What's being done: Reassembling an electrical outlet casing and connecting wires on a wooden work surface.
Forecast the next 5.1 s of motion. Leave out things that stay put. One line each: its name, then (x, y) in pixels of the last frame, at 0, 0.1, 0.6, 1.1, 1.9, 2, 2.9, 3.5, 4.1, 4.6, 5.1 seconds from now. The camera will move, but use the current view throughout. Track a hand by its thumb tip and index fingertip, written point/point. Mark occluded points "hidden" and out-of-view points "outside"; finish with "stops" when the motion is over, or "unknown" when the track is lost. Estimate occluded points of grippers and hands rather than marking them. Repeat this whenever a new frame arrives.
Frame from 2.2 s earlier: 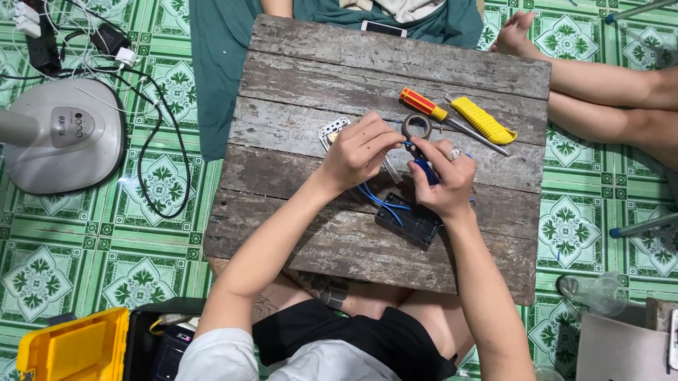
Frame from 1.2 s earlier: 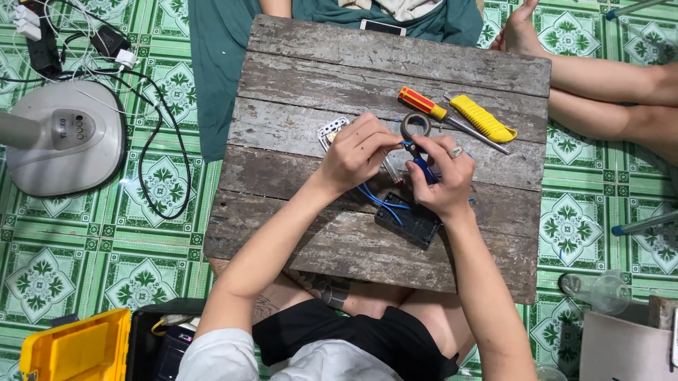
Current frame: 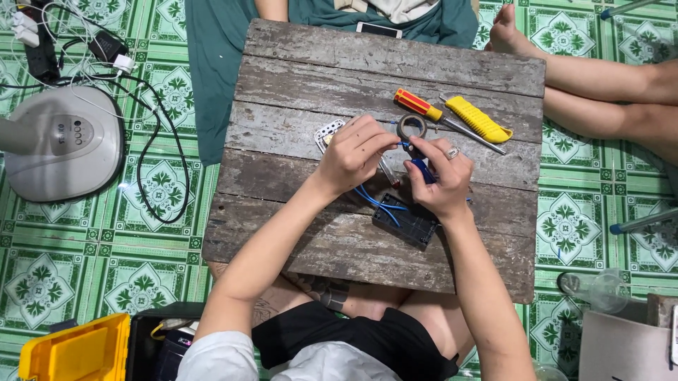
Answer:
blue wire: (400, 143) (400, 144) (400, 145) (398, 146) (401, 142) (399, 142) (397, 148) (397, 145) (390, 153) (381, 149) (377, 146)
left hand: (395, 138)/(399, 139) (395, 139)/(398, 141) (395, 137)/(399, 141) (395, 137)/(396, 144) (394, 137)/(398, 137) (393, 137)/(396, 138) (388, 137)/(390, 145) (403, 162)/(399, 139) (406, 160)/(376, 162) (410, 152)/(373, 158) (403, 143)/(402, 136)
right hand: (405, 159)/(409, 136) (403, 160)/(409, 135) (403, 162)/(406, 140) (401, 163)/(406, 139) (404, 160)/(407, 136) (404, 160)/(405, 137) (400, 162)/(402, 140) (403, 162)/(404, 139) (401, 170)/(394, 146) (404, 162)/(399, 135) (399, 161)/(399, 138)

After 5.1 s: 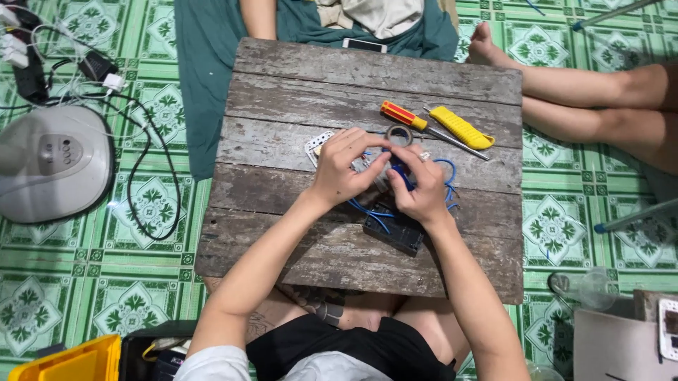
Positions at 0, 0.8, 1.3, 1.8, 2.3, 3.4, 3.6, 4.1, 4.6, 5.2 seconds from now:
blue-handled wire cutters: (399, 173) (451, 151) (417, 160) (405, 162) (402, 165) (404, 166) (404, 165) (404, 169) (404, 170) (405, 175)
blue wire: (367, 155) (364, 142) (362, 135) (382, 137) (375, 142) (375, 144) (384, 144) (387, 147) (384, 150) (386, 154)
white outlet faceplate: (319, 147) (319, 147) (344, 178) (348, 176) (314, 147) stops
left hand: (392, 151)/(390, 145) (402, 172)/(399, 158) (380, 143)/(377, 135) (381, 142)/(371, 136) (384, 149)/(375, 128) (387, 150)/(374, 130) (388, 146)/(380, 139) (383, 147)/(383, 145) stops
right hand: (389, 168)/(388, 147) (439, 142)/(443, 125) (406, 154)/(407, 133) (395, 162)/(393, 140) (394, 164)/(392, 141) (394, 164)/(391, 147) (394, 164)/(391, 147) (393, 165)/(393, 144) (393, 167)/(390, 148) (390, 171)/(387, 143)

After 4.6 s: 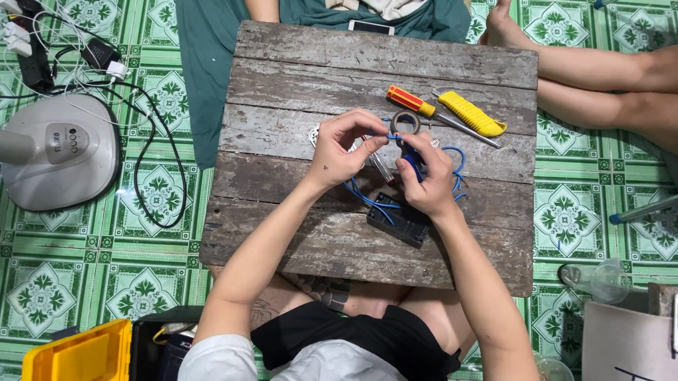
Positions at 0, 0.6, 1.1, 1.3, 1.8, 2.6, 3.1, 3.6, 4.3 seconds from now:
blue-handled wire cutters: (410, 159) (410, 164) (408, 162) (408, 161) (408, 162) (406, 163) (405, 167) stops
blue wire: (389, 138) (391, 142) (390, 138) (391, 139) (391, 142) (386, 142) (385, 146) (383, 149) (380, 152)
left hand: (389, 136)/(387, 131) (389, 138)/(389, 134) (388, 137)/(388, 135) (388, 138)/(388, 139) (386, 137)/(389, 142) (381, 137)/(376, 147) (374, 138)/(372, 158) (373, 136)/(370, 156) (368, 141)/(372, 155)
right hand: (399, 156)/(395, 135) (395, 160)/(392, 130) (396, 160)/(394, 130) (397, 158)/(395, 130) (396, 159)/(393, 130) (393, 160)/(393, 133) (389, 164)/(390, 138) (389, 167)/(388, 142) (385, 169)/(384, 141)

